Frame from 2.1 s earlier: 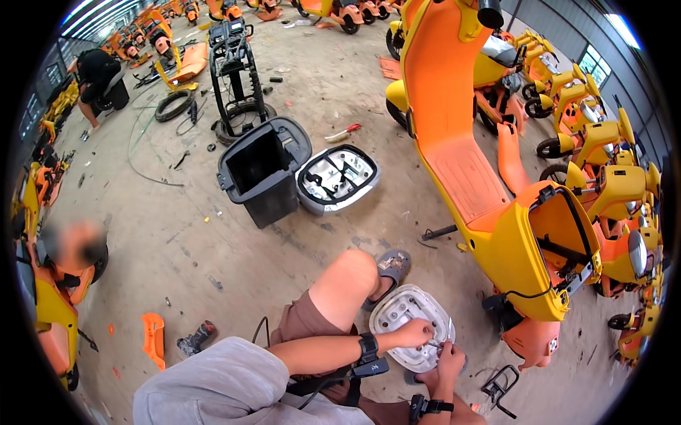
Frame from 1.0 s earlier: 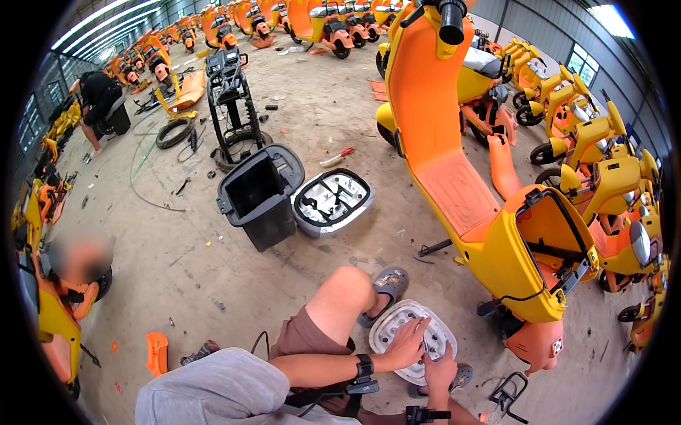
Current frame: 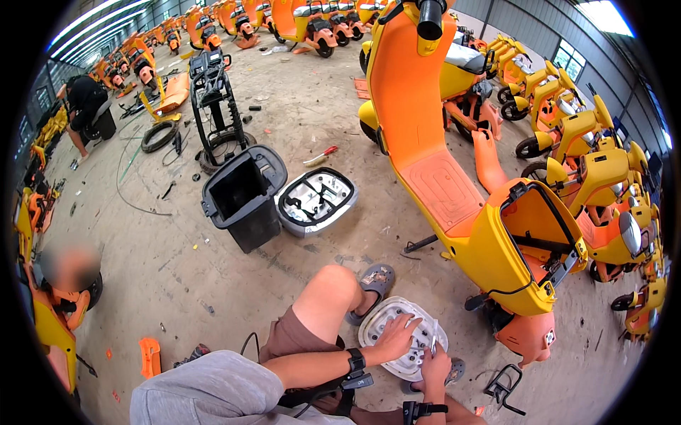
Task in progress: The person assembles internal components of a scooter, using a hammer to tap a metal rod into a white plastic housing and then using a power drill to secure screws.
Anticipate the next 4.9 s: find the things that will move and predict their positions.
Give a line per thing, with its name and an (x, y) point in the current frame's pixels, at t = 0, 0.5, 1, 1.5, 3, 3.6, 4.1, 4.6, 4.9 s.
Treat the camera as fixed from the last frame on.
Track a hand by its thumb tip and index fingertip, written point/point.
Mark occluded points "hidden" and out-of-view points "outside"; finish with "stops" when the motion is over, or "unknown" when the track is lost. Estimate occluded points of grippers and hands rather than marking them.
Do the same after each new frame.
metal T-handle socket wrench: (433, 343) (426, 349) (424, 352) (420, 344) (421, 352) (423, 341) (420, 341) (433, 349) (449, 365)
left hand: (411, 338)/(422, 319) (412, 362)/(426, 348) (410, 345)/(426, 330) (420, 354)/(417, 346) (418, 354)/(424, 342) (407, 325)/(416, 317) (404, 326)/(406, 314) (408, 316)/(413, 306) (421, 345)/(424, 336)
right hand: (427, 351)/(431, 348) (424, 348)/(423, 354) (424, 356)/(428, 357) (403, 361)/(410, 359) (419, 366)/(422, 354) (413, 347)/(415, 342) (411, 349)/(416, 342) (445, 348)/(439, 349) (465, 365)/(457, 363)

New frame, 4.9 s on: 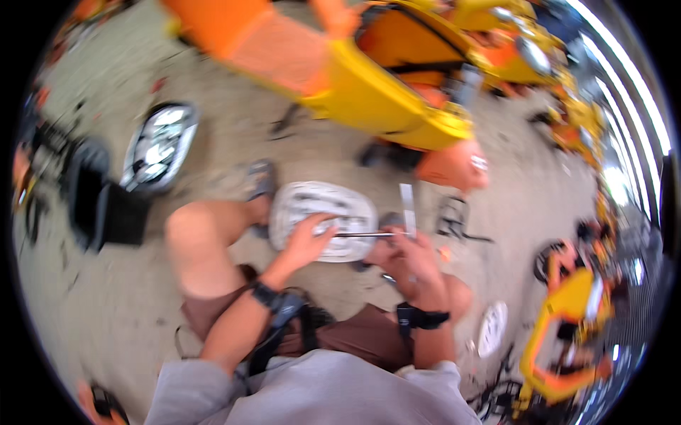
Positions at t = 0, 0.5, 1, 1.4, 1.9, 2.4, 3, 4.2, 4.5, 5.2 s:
metal T-handle socket wrench: (378, 235) (391, 252) (382, 278) (379, 297) (371, 295) (365, 286) (367, 229) (376, 203) (381, 192) (389, 189)
left hand: (334, 229)/(332, 216) (343, 247)/(342, 240) (346, 271)/(341, 261) (346, 289)/(341, 274) (335, 238)/(321, 243) (327, 230)/(316, 241) (340, 226)/(336, 207) (340, 243)/(345, 224) (345, 248)/(345, 236) (333, 248)/(320, 241)
right hand: (395, 229)/(385, 230) (424, 253)/(409, 251) (413, 297)/(411, 284) (422, 320)/(412, 314) (416, 329)/(399, 314) (379, 307)/(390, 305) (355, 264)/(348, 250) (369, 214)/(371, 216) (377, 198)/(379, 201) (382, 195)/(379, 196)

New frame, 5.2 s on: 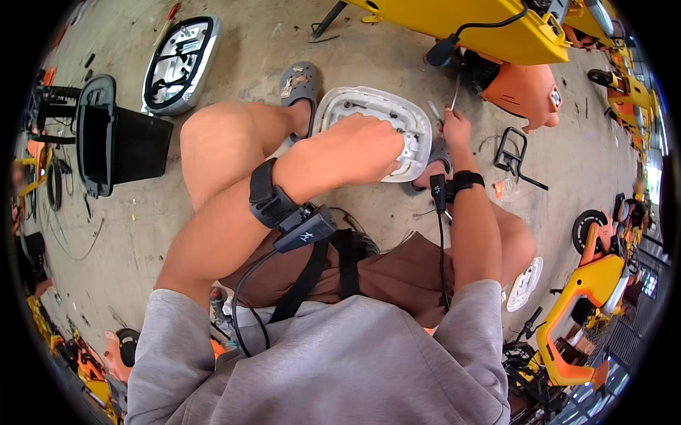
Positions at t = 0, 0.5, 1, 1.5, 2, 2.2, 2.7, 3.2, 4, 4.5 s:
metal T-handle socket wrench: (453, 106) (440, 124) (422, 140) (408, 145) (402, 160) (397, 162) (396, 151) (400, 135) (397, 123) (374, 159)
left hand: (393, 166)/(376, 155) (386, 166)/(369, 154) (361, 122)/(349, 118) (362, 137)/(371, 112) (386, 161)/(384, 151) (389, 163)/(381, 151) (393, 180)/(382, 175) (392, 162)/(385, 151) (385, 158)/(377, 151) (377, 168)/(372, 163)
right hand: (445, 111)/(440, 112) (439, 130)/(429, 126) (444, 118)/(436, 127) (418, 156)/(418, 144) (411, 169)/(415, 163) (411, 169)/(416, 167) (406, 183)/(407, 176) (407, 166)/(409, 161) (389, 168)/(391, 163) (376, 154)/(369, 172)

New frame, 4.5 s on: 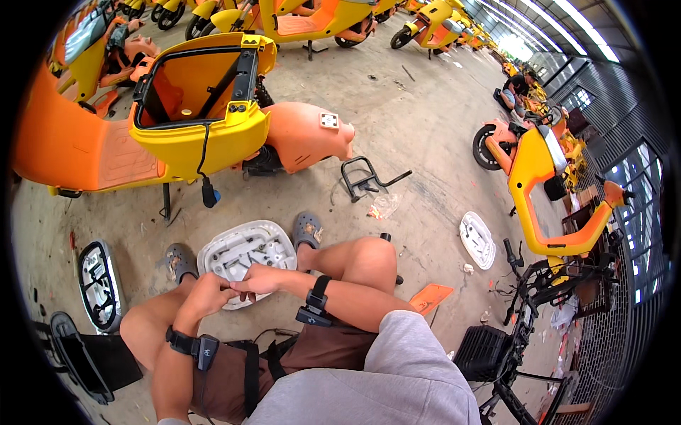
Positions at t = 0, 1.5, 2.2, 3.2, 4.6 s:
metal T-handle socket wrench: (234, 287) (248, 243) (249, 285) (197, 251) (200, 251)
left hand: (236, 292)/(234, 290) (245, 297)/(240, 287) (241, 289)/(230, 286) (165, 250)/(168, 251) (173, 258)/(190, 262)
right hand: (231, 283)/(243, 296) (241, 280)/(239, 281) (243, 277)/(241, 289) (253, 248)/(255, 238) (245, 231)/(249, 220)

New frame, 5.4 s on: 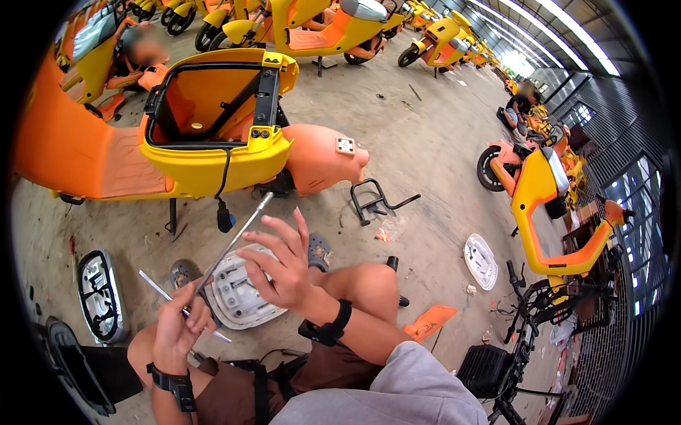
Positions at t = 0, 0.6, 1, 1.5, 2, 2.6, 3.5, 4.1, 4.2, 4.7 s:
metal T-handle socket wrench: (216, 266) (227, 290) (238, 295) (233, 295) (229, 294) (225, 289) (228, 294) (225, 289) (224, 304) (230, 304)
left hand: (188, 286)/(211, 286) (199, 301)/(221, 298) (208, 305)/(230, 304) (206, 307)/(226, 304) (203, 306)/(225, 305) (204, 298)/(224, 298) (210, 303)/(229, 305) (211, 304)/(228, 301) (215, 311)/(232, 307) (215, 314)/(234, 309)
right hand: (249, 257)/(246, 251) (253, 243)/(244, 233) (251, 247)/(241, 236) (256, 244)/(247, 231) (257, 247)/(247, 236) (261, 239)/(253, 227) (266, 237)/(258, 227) (268, 234)/(260, 224) stops

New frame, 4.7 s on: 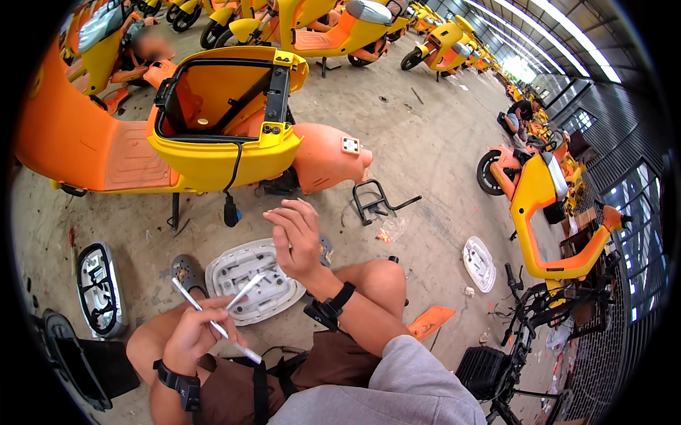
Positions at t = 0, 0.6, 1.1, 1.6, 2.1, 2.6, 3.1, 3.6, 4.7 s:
metal T-handle socket wrench: (236, 299) (243, 293) (238, 282) (238, 282) (236, 289) (230, 287) (234, 285) (234, 292) (234, 299)
right hand: (279, 227)/(272, 217) (280, 226)/(274, 217) (278, 229)/(272, 220) (279, 226)/(273, 220) (282, 224)/(277, 218) (281, 225)/(275, 218) (280, 225)/(274, 218) (274, 225)/(270, 219) (266, 237)/(263, 227)

